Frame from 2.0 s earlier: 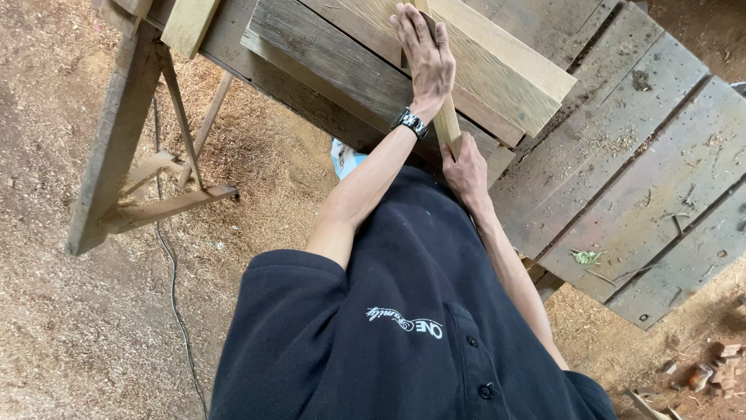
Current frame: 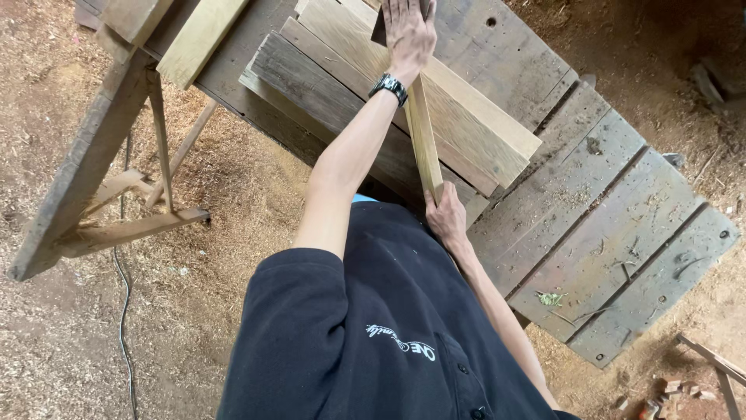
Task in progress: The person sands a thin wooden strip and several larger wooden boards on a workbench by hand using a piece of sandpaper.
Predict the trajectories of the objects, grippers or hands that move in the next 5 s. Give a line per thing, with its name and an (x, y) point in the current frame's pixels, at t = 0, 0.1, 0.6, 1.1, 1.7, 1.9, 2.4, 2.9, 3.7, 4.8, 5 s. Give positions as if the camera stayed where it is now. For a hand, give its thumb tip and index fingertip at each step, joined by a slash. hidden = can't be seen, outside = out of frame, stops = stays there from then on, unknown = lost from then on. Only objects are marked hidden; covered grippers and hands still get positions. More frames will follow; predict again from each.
dark sandpaper piece: hidden (396, 39) (389, 17) (389, 38) (392, 49) (404, 50) (388, 51) (400, 76) (392, 22) (402, 59) (390, 21)

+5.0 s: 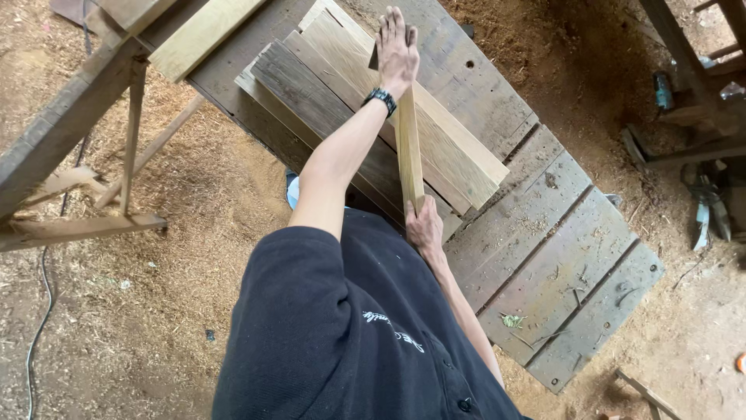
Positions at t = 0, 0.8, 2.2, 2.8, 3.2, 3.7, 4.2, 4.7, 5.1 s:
dark sandpaper piece: (387, 51) (389, 41) (390, 36) (391, 35) (399, 50) (395, 33) (375, 32) (398, 55) (406, 65)
left hand: (418, 31)/(398, 8) (411, 38)/(402, 16) (414, 47)/(411, 32) (410, 44)/(411, 31) (407, 63)/(411, 46) (409, 45)/(408, 33) (396, 40)/(397, 28) (401, 76)/(413, 54) (410, 83)/(420, 60)
right hand: (411, 201)/(421, 200) (410, 203)/(421, 201) (410, 201)/(420, 198) (411, 202)/(422, 199) (410, 206)/(420, 203) (408, 202)/(420, 198) (414, 147)/(427, 127) (408, 155)/(419, 126) (409, 149)/(422, 125)

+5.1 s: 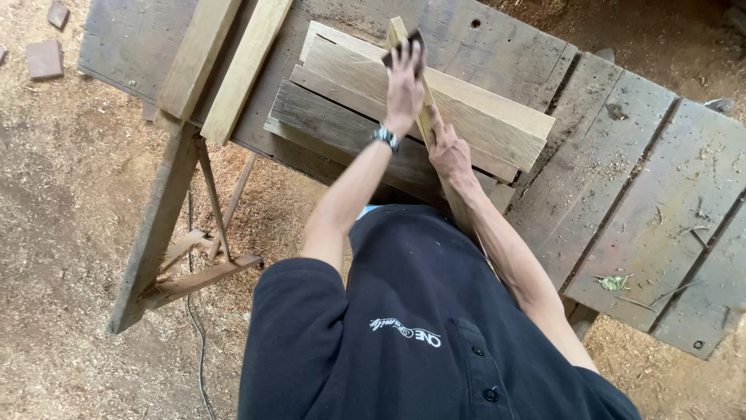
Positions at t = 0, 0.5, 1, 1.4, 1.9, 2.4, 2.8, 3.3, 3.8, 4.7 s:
dark sandpaper piece: (404, 52) (403, 46) (397, 39) (411, 76) (412, 70) (397, 36) (408, 67) (417, 87) (411, 49) (421, 50)
left hand: (414, 67)/(416, 41) (420, 58)/(416, 32) (415, 47)/(407, 22) (425, 93)/(422, 64) (429, 83)/(423, 58) (413, 45)/(411, 20) (422, 80)/(420, 57) (432, 103)/(428, 75) (422, 66)/(426, 40) (436, 63)/(436, 41)
right hand: (430, 133)/(435, 105) (431, 131)/(436, 103) (430, 130)/(436, 103) (429, 132)/(435, 105) (430, 130)/(437, 104) (429, 129)/(436, 103) (430, 128)/(436, 103) (430, 131)/(439, 106) (437, 124)/(443, 111) (446, 122)/(453, 109)

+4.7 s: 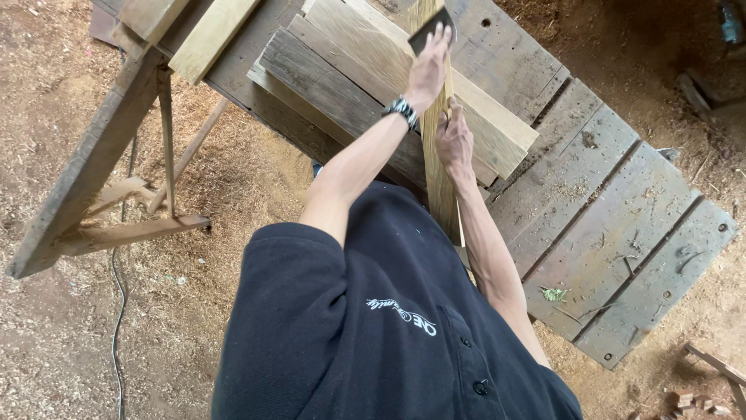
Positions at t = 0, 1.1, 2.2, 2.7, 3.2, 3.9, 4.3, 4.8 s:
thin wooden strip: (435, 121) (432, 121) (427, 108) (429, 97) (426, 93) (425, 92) (425, 95) (425, 114)
dark sandpaper piece: (430, 33) (423, 39) (418, 22) hidden hidden (415, 1) (419, 23) (422, 67)
left hand: (442, 51)/(447, 28) (426, 61)/(435, 34) (425, 37)/(437, 20) (419, 24)/(425, 10) (420, 13)/(425, 15) (413, 18)/(435, 1) (407, 41)/(433, 33) (416, 89)/(435, 77)
right hand: (443, 112)/(452, 101) (436, 112)/(446, 97) (427, 114)/(439, 95) (429, 115)/(441, 95) (429, 115)/(441, 96) (428, 116)/(440, 97) (426, 117)/(437, 98) (429, 117)/(437, 107)

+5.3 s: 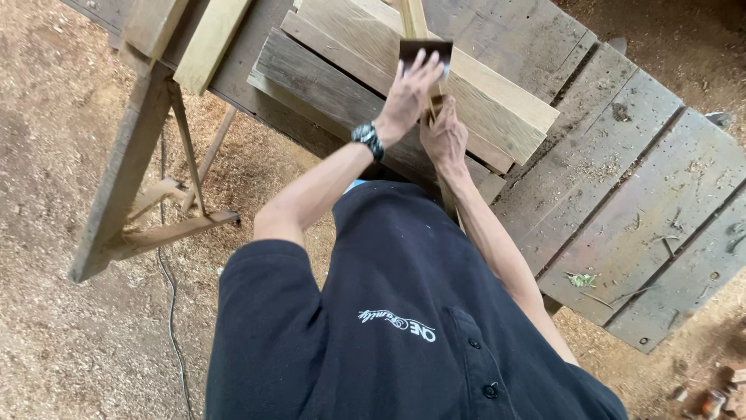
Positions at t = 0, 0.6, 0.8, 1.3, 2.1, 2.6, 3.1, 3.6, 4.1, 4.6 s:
thin wooden strip: (434, 100) (434, 113) (435, 117) (440, 84) (433, 111) (435, 73) (439, 53) (436, 102) (439, 99) (443, 107)
dark sandpaper piece: (425, 56) (430, 73) (428, 71) (442, 105) (430, 67) (436, 95) (445, 75) (436, 17) (439, 46) (449, 66)
left hand: (435, 98)/(442, 64) (431, 96)/(446, 78) (428, 93)/(441, 76) (437, 130)/(455, 110) (425, 87)/(443, 72) (429, 121)/(447, 105) (435, 99)/(457, 83) (435, 35)/(457, 21) (431, 69)/(454, 55) (437, 91)/(459, 75)
right hand: (428, 110)/(445, 96) (430, 114)/(445, 101) (424, 122)/(446, 103) (443, 136)/(457, 132) (429, 137)/(444, 126) (427, 138)/(448, 123) (427, 131)/(457, 112) (432, 128)/(452, 115) (432, 129)/(449, 118) (433, 131)/(452, 122)

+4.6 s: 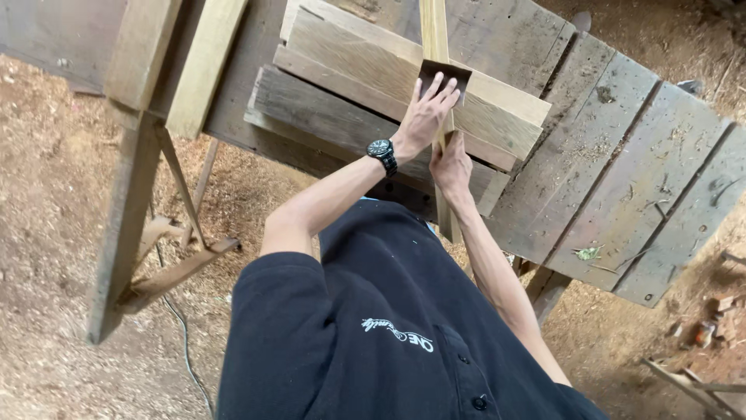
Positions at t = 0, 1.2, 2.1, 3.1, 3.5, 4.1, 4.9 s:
thin wooden strip: (443, 119) (445, 121) (463, 64) (436, 126) (443, 122) (433, 119) (434, 125)
dark sandpaper piece: (444, 79) (481, 49) (451, 80) (434, 83) (445, 108) (444, 53) (448, 75)
left hand: (436, 104)/(455, 87) (467, 72)/(492, 58) (444, 106)/(463, 89) (434, 109)/(448, 90) (434, 133)/(459, 121) (443, 83)/(465, 69) (444, 100)/(467, 92)
right hand: (437, 143)/(453, 131) (431, 143)/(455, 140) (414, 141)/(439, 130) (409, 188)/(440, 161) (415, 192)/(430, 188) (408, 190)/(422, 185) (410, 190)/(426, 185)

